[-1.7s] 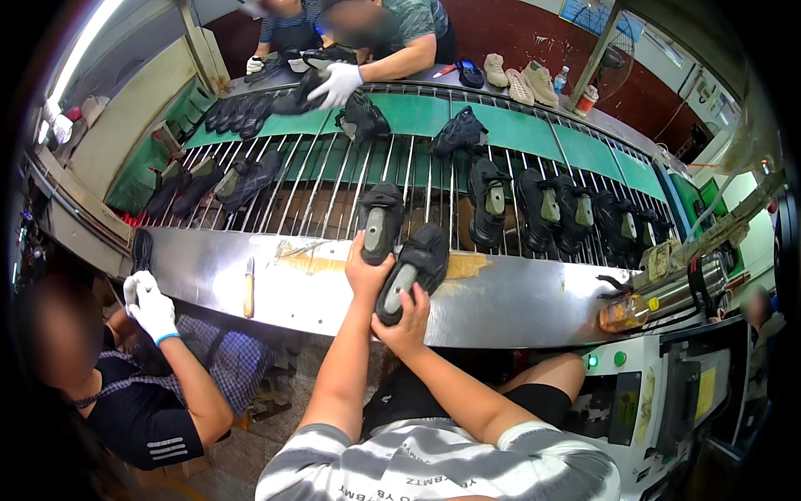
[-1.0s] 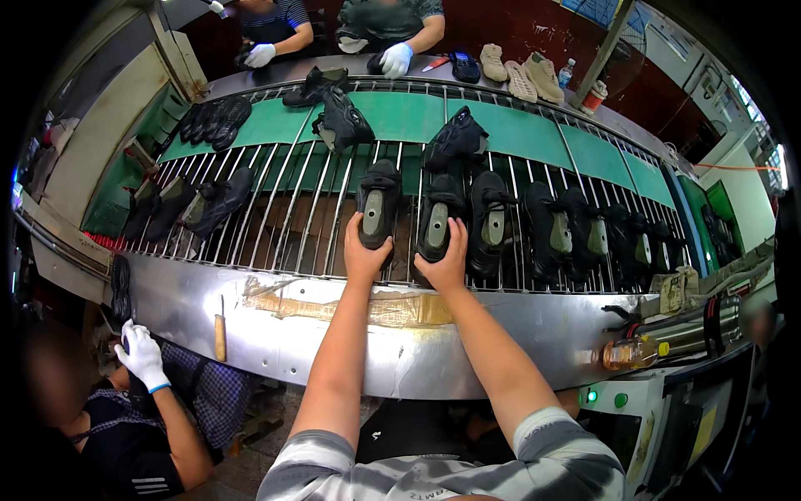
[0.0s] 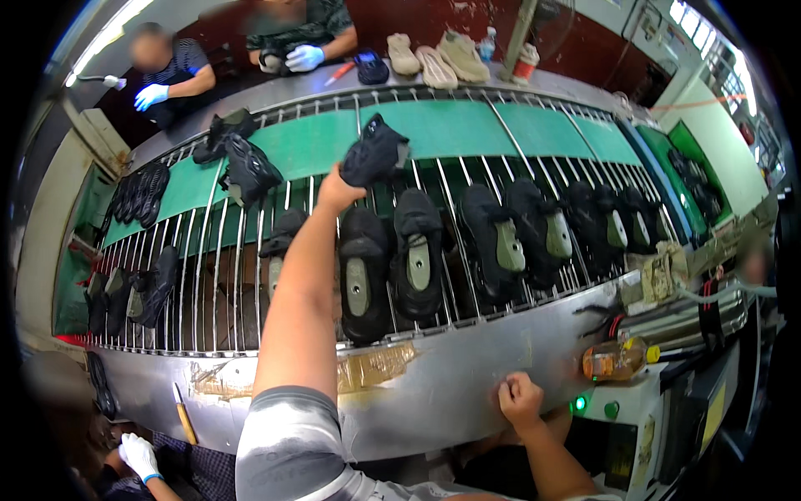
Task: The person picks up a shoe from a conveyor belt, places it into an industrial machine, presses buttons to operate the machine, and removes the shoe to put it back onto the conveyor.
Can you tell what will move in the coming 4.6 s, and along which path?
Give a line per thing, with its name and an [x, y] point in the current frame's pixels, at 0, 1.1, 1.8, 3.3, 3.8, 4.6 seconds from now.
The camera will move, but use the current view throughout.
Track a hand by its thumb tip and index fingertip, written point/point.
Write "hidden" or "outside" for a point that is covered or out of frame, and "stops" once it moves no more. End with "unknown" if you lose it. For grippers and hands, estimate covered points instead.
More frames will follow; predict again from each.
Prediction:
black shoe on green last: [373, 153] outside hidden hidden hidden hidden
black shoe on green last: hidden hidden hidden [703, 397] [710, 410] [294, 386]
left hand: [364, 193]/[341, 163] [570, 480]/[576, 463] outside/[552, 497] [423, 407]/[424, 404] [428, 412]/[428, 407] [268, 493]/[258, 444]
right hand: [504, 389]/[509, 385] outside unknown

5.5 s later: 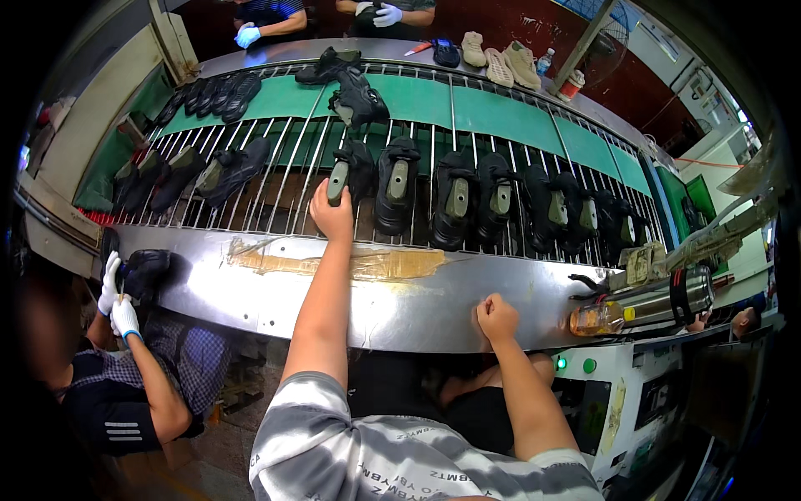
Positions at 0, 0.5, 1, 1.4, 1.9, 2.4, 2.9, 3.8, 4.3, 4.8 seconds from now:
black shoe on green last: [358, 100] [361, 97] [361, 99] [371, 75] [438, 354] [601, 402] [660, 412] [665, 407] hidden hidden
left hand: [345, 189]/[327, 180] [362, 125]/[354, 124] [363, 126]/[352, 132] [368, 66]/[368, 72] [412, 403]/[394, 407] [477, 396]/[462, 402] [450, 324]/[438, 337] [552, 366]/[553, 365] [392, 305]/[394, 306] [451, 356]/[454, 349]
right hand: [485, 304]/[489, 308] [481, 309]/[486, 311] [480, 314]/[484, 317] [480, 310]/[484, 313] [473, 334]/[433, 331] [604, 427]/[609, 395] [679, 402]/[685, 418] outside outside [608, 499]/outside

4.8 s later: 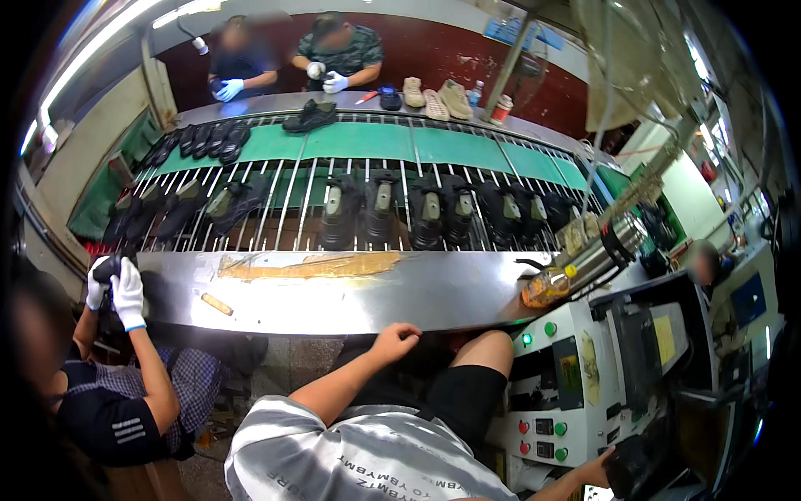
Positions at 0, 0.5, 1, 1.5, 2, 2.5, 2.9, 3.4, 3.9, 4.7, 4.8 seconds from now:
black shoe on green last: [635, 466] [381, 247] [272, 245] [281, 219] [291, 205] [319, 201] stops
black shoe on green last: [113, 267] [113, 267] [113, 267] [113, 267] [113, 267] [237, 223] [241, 220] [268, 285] [635, 399] [686, 442] [680, 441]
left hand: [416, 338]/[418, 333] [353, 308]/[381, 279] [280, 286]/[255, 273] [288, 252]/[264, 242] [296, 237]/[274, 227] [267, 229]/[260, 201] [249, 229]/[252, 199] [248, 283]/[279, 267] [536, 378]/[525, 388] [503, 407]/[499, 405] [502, 405]/[499, 404]
right hand: [618, 448]/[624, 462] [413, 326]/[415, 298] [423, 295]/[425, 289] [427, 296]/[432, 298] [426, 296]/[431, 299] [426, 295]/[431, 298] [426, 296]/[431, 299] [429, 314]/[429, 310] [603, 418]/[587, 367] [679, 439]/[696, 443] [674, 436]/[690, 439]

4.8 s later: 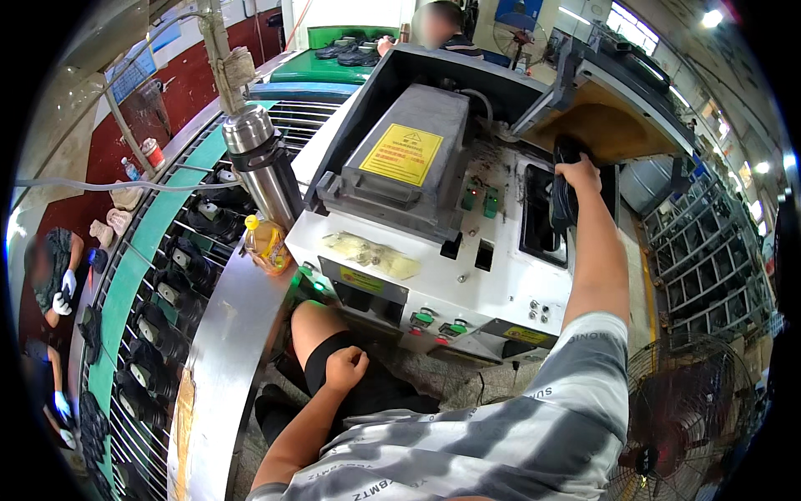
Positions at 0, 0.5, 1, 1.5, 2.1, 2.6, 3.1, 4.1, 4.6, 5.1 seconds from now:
black shoe on green last: hidden hidden [412, 177] [412, 177] [412, 177] [439, 157] [443, 168] [179, 460] [136, 412] [135, 410]
black shoe on green last: [566, 184] [553, 206] [555, 209] [557, 228] stops
left hand: [364, 354]/[362, 355] [367, 354]/[363, 356] [374, 356]/[370, 356] [446, 359]/[447, 354] [348, 388]/[353, 392] [229, 434]/[226, 431] [222, 407]/[221, 405] [212, 467]/[198, 477] [155, 417]/[145, 428] [154, 416]/[139, 425]
right hand: [560, 172]/[584, 153] [544, 200]/[567, 186] [542, 219]/[560, 200] [572, 350]/[571, 348] [430, 311]/[434, 304] [432, 133]/[455, 131] [418, 179]/[465, 183] [172, 393]/[163, 386] [106, 352]/[109, 347] [110, 359]/[116, 359]

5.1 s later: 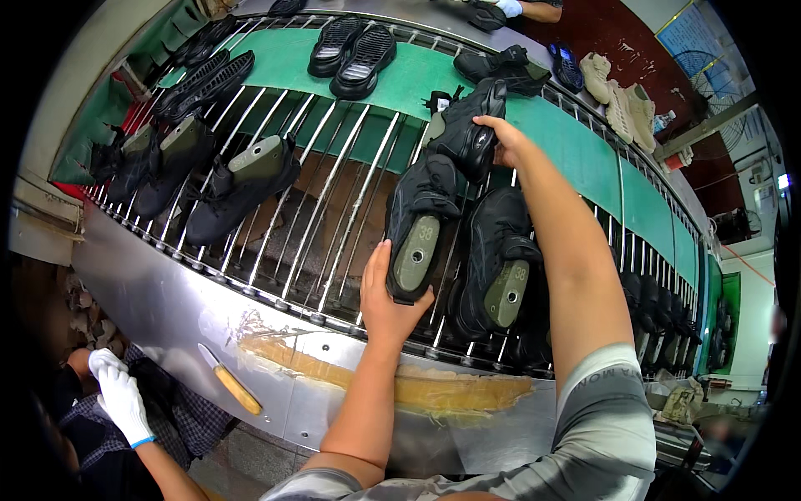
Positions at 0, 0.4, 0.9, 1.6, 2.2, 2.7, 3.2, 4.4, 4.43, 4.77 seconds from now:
black shoe on green last: [419, 225] [437, 235] [486, 310] stops
black shoe on green last: [467, 128] [600, 162] outside outside outside outside hidden hidden hidden hidden
left hand: [425, 289]/[389, 244] [433, 285]/[400, 242] [458, 359]/[452, 348] [541, 427]/[535, 425] [590, 458]/[584, 444] [571, 420]/[563, 419] [547, 434]/[536, 427] [539, 468]/[541, 439] [537, 476]/[540, 448] outside
right hand: [475, 119]/[473, 130] [612, 163]/[589, 164] outside outside outside outside outside outside outside outside

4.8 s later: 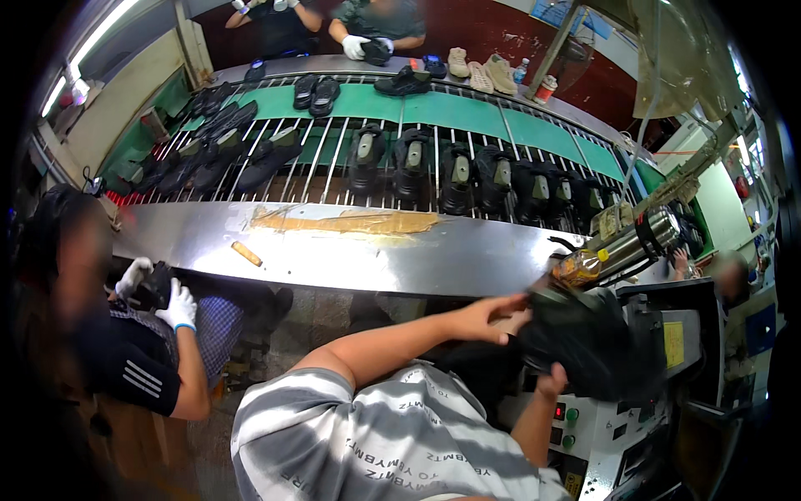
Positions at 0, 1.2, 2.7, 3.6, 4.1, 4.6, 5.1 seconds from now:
black shoe on green last: [586, 341] [330, 236] [326, 159] stops
black shoe on green last: [403, 83] [403, 83] [352, 115] [467, 132] [579, 407] [657, 481] [647, 454]
left hand: [500, 334]/[515, 295] [334, 261]/[305, 254] [374, 127]/[363, 135] [436, 98]/[424, 108] [583, 348]/[561, 340] [517, 389]/[512, 382] [521, 385]/[516, 379]
right hand: [553, 370]/[560, 342] [618, 466]/[663, 499] [464, 241]/[467, 242] [446, 221]/[476, 190] [555, 441]/[594, 408] [657, 477]/[668, 494] [650, 450]/[656, 463]

